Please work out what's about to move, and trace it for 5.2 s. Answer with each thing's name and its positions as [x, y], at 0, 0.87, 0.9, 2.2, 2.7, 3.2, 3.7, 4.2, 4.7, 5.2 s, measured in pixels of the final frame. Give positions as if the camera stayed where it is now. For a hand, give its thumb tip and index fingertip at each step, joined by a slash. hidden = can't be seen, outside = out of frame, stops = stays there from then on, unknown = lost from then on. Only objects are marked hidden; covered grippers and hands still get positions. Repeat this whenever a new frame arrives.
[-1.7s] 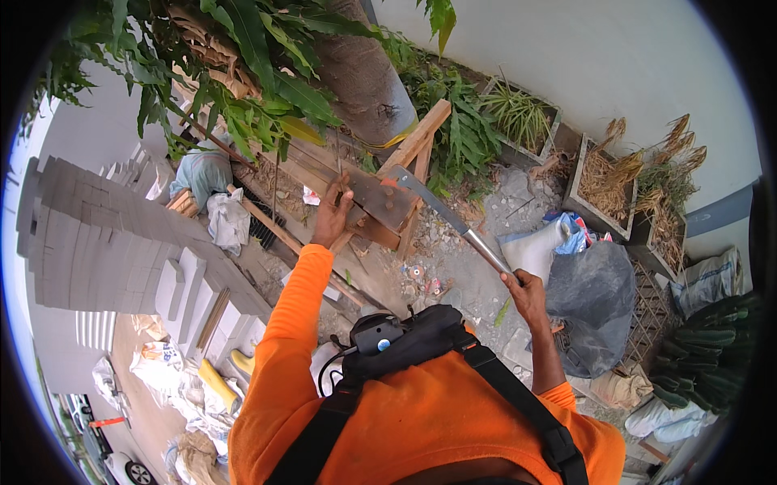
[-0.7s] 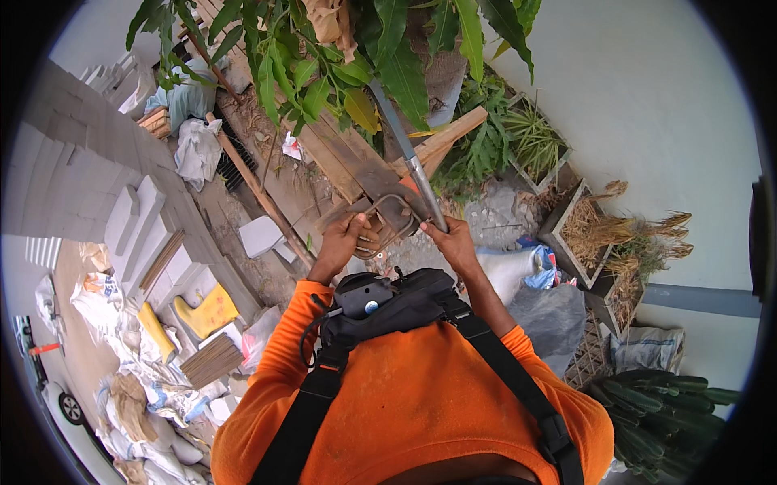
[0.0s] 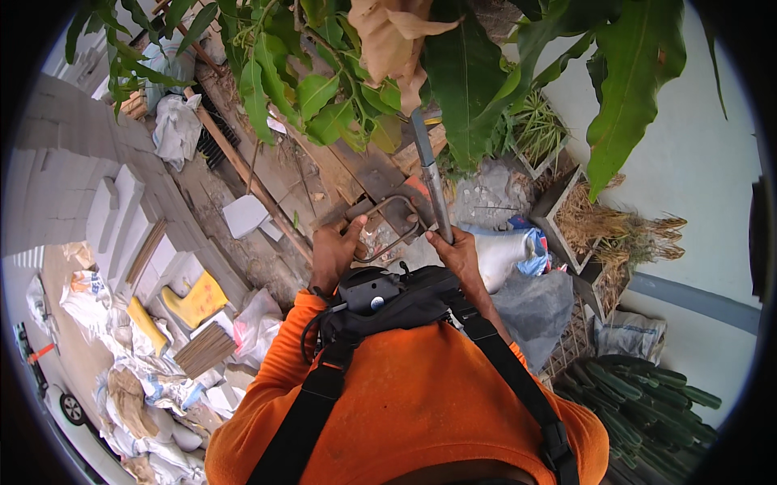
long steel rebar bending wrench: [429, 167] [480, 199] [483, 196] [490, 237] [477, 239] [492, 222] [498, 194] stops
thin rebar rod bent into a stirrup: [386, 228] [386, 226] [386, 223] [387, 227] [386, 225] [382, 222] [374, 215] stops
left hand: [365, 218]/[358, 233] [364, 223]/[357, 230] [363, 220]/[356, 227] [363, 219]/[356, 228] [362, 218]/[354, 225] [360, 214]/[348, 226] [355, 211]/[341, 221] stops
right hand: [426, 234]/[431, 241] [496, 244]/[504, 254] [502, 240]/[511, 250] [519, 263]/[531, 266] [506, 265]/[519, 269] [529, 237]/[541, 233] [537, 200]/[551, 185] [537, 200]/[549, 186] [537, 203]/[550, 189] [532, 207]/[548, 197]

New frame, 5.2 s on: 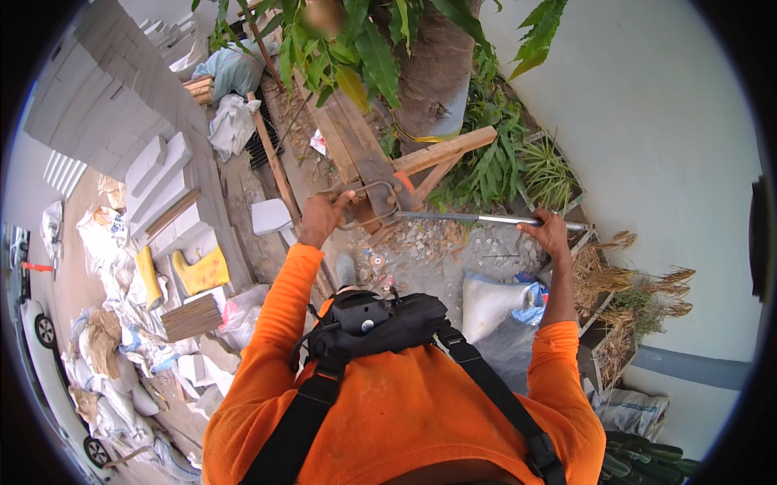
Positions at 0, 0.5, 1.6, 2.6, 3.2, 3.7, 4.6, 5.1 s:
long steel rebar bending wrench: [486, 218] [488, 231] [404, 319] [366, 303] [426, 331] [298, 360] [362, 384] [399, 360]
thin rebar rod bent into a stirrup: [370, 204] [376, 205] [389, 207] [387, 202] [389, 219] [312, 277] [405, 320] hidden
left hand: [353, 193]/[340, 207] [354, 193]/[345, 208] [374, 195]/[372, 209] [369, 195]/[366, 210] [364, 224]/[374, 233] [313, 273]/[312, 276] [414, 319]/[410, 318] [316, 141]/[320, 150]
right hand: [518, 228]/[537, 223] [518, 247]/[541, 246] [385, 348]/[397, 370] [343, 335]/[347, 359] [368, 370]/[362, 380] [280, 360]/[271, 364] [350, 387]/[337, 391] [413, 345]/[409, 355]

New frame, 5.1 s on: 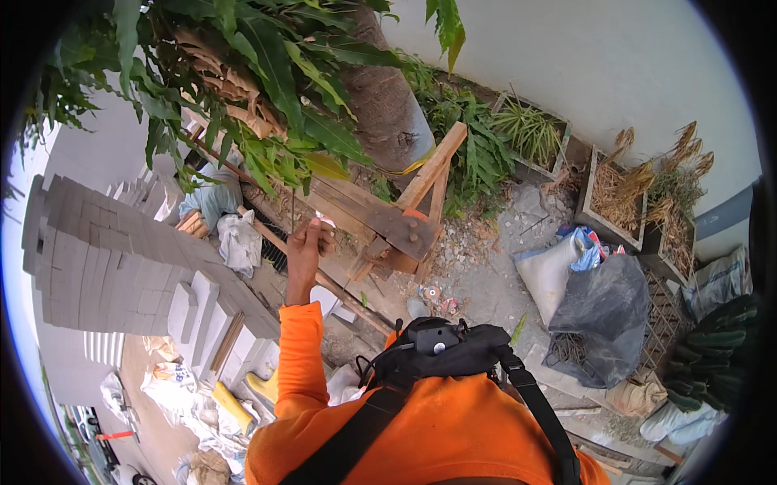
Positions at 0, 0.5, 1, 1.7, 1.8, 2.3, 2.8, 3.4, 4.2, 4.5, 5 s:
long steel rebar bending wrench: [495, 367] [516, 325] [534, 282] [544, 276] [546, 275] [554, 269] [512, 215] [490, 184] [498, 189] [498, 193] [512, 239]
thin rusty rebar rod: [294, 200] [286, 191] [367, 220] [446, 252] [449, 252] [443, 250] [449, 255] [452, 258] [464, 267] [466, 275] [436, 285]
left hand: [326, 218]/[333, 223] [301, 209]/[307, 209] [414, 251]/[417, 247] [489, 277]/[500, 281] [489, 278]/[503, 284] [487, 281]/[499, 293] [486, 282]/[497, 293] [483, 279]/[495, 288] [493, 290]/[506, 299] [500, 312]/[513, 318] [447, 335]/[453, 349]
right hand: [501, 347]/[502, 358] [498, 295]/[503, 304] [538, 295]/[544, 302] [560, 327]/[567, 334] [561, 329]/[569, 336] [583, 300]/[591, 310] [558, 227]/[571, 227] [525, 168]/[529, 155] [528, 184]/[539, 173] [529, 189]/[539, 176] [545, 254]/[563, 250]

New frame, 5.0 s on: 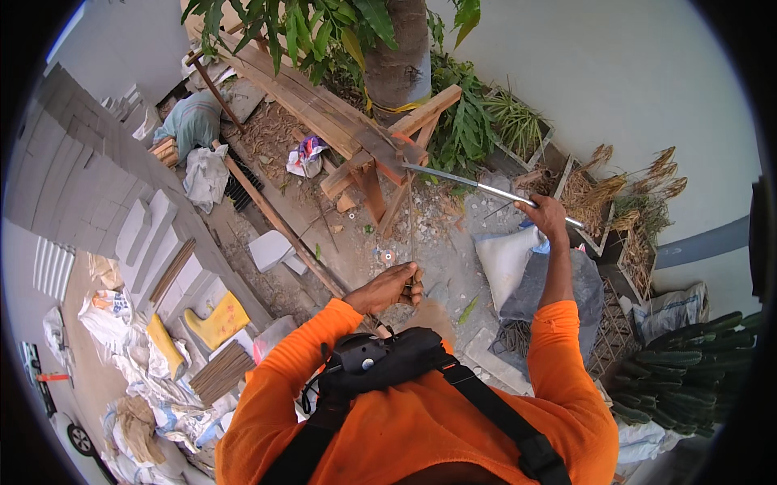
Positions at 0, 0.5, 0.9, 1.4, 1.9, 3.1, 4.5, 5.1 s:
long steel rebar bending wrench: [484, 188] [466, 241] [467, 242] [445, 250] [470, 231] [466, 169] [468, 191] [454, 183]
thin rusty rebar rod: [409, 206] [378, 185] [379, 186] [372, 187] [389, 183] [415, 177] [416, 183] [415, 184]
left hand: [413, 262]/[417, 280] [345, 230]/[339, 245] [345, 234]/[338, 246] [330, 219]/[322, 232] [343, 234]/[344, 251] [356, 177]/[342, 187] [358, 176]/[349, 196] [353, 171]/[342, 195]
right hand: [515, 204]/[532, 208] [474, 273]/[491, 292] [476, 272]/[494, 289] [448, 283]/[466, 306] [451, 286]/[455, 308] [473, 234]/[479, 240] [474, 244]/[479, 251] [479, 227]/[482, 243]

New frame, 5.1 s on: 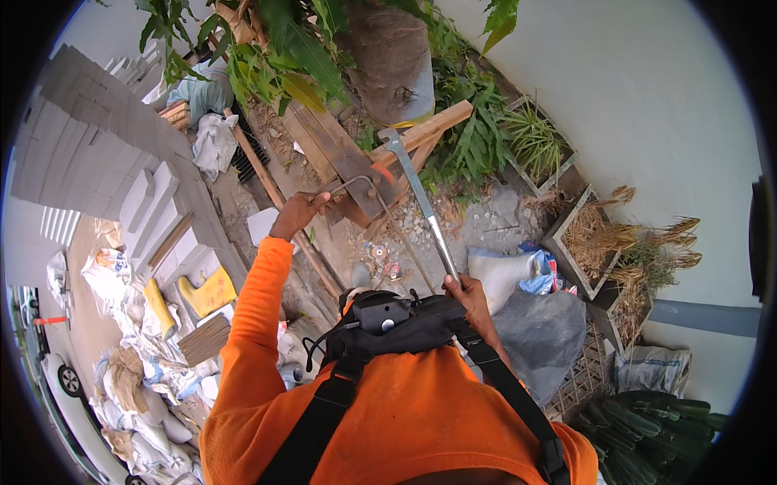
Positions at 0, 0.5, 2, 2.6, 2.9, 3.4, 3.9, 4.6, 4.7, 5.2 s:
long steel rebar bending wrench: [433, 223] [472, 202] [468, 201] [430, 287] [403, 295] [413, 254] [421, 217] [376, 144] [373, 145] [380, 161]
thin rusty rebar rod: [391, 218] [383, 205] [381, 207] [376, 199] [378, 189] [385, 197] [377, 199] [363, 183] stops
left hand: [329, 194]/[319, 214] [328, 189]/[316, 201] [323, 193]/[315, 205] [345, 182]/[336, 196] [347, 187]/[339, 203] [345, 199]/[343, 211] [348, 229]/[353, 231] [346, 201]/[352, 201] [346, 202]/[352, 204] [352, 173]/[347, 152]
right hand: [447, 277]/[448, 291] [508, 213]/[523, 210] [495, 213]/[520, 209] [431, 317]/[453, 334] [396, 332]/[410, 352] [405, 308]/[402, 321] [382, 261]/[386, 270] [394, 209]/[401, 214] [394, 210]/[403, 215] [401, 220]/[414, 231]

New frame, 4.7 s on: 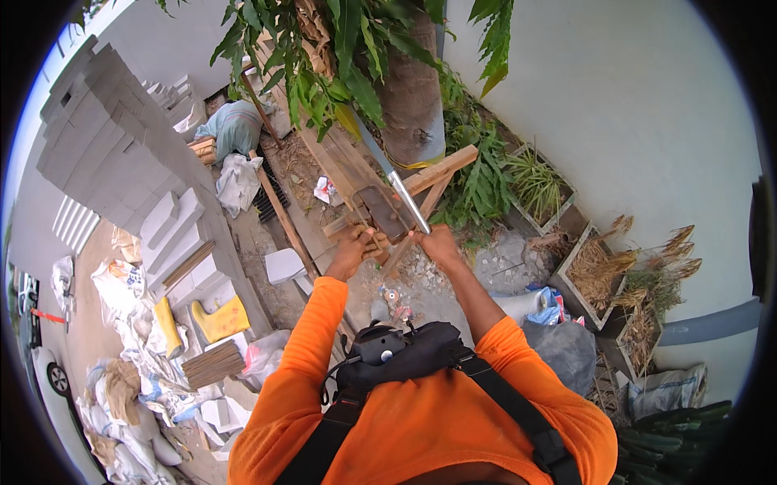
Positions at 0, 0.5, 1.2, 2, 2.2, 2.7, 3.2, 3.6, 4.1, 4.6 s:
long steel rebar bending wrench: [396, 179] [400, 195] [485, 230] [482, 211] [482, 216] [480, 220] [480, 228] [473, 274] [449, 305] [433, 310]
thin rusty rebar rod: [384, 211] [389, 209] [392, 205] [387, 207] [387, 206] [386, 204] [386, 203] [395, 205] [402, 203] [404, 203]
left hand: [370, 228]/[375, 231] [377, 202]/[374, 185] [383, 206]/[387, 193] [381, 203]/[385, 193] [381, 203]/[385, 192] [382, 202]/[386, 191] [382, 204]/[386, 190] [382, 203]/[388, 189] [391, 202]/[396, 188] [394, 204]/[398, 192]
right hand: [412, 236]/[420, 242] [418, 246]/[429, 257] [516, 232]/[526, 242] [506, 208]/[519, 203] [507, 216]/[521, 211] [507, 222]/[519, 213] [505, 232]/[523, 229] [490, 293]/[509, 302] [448, 333]/[465, 354] [425, 342]/[438, 366]

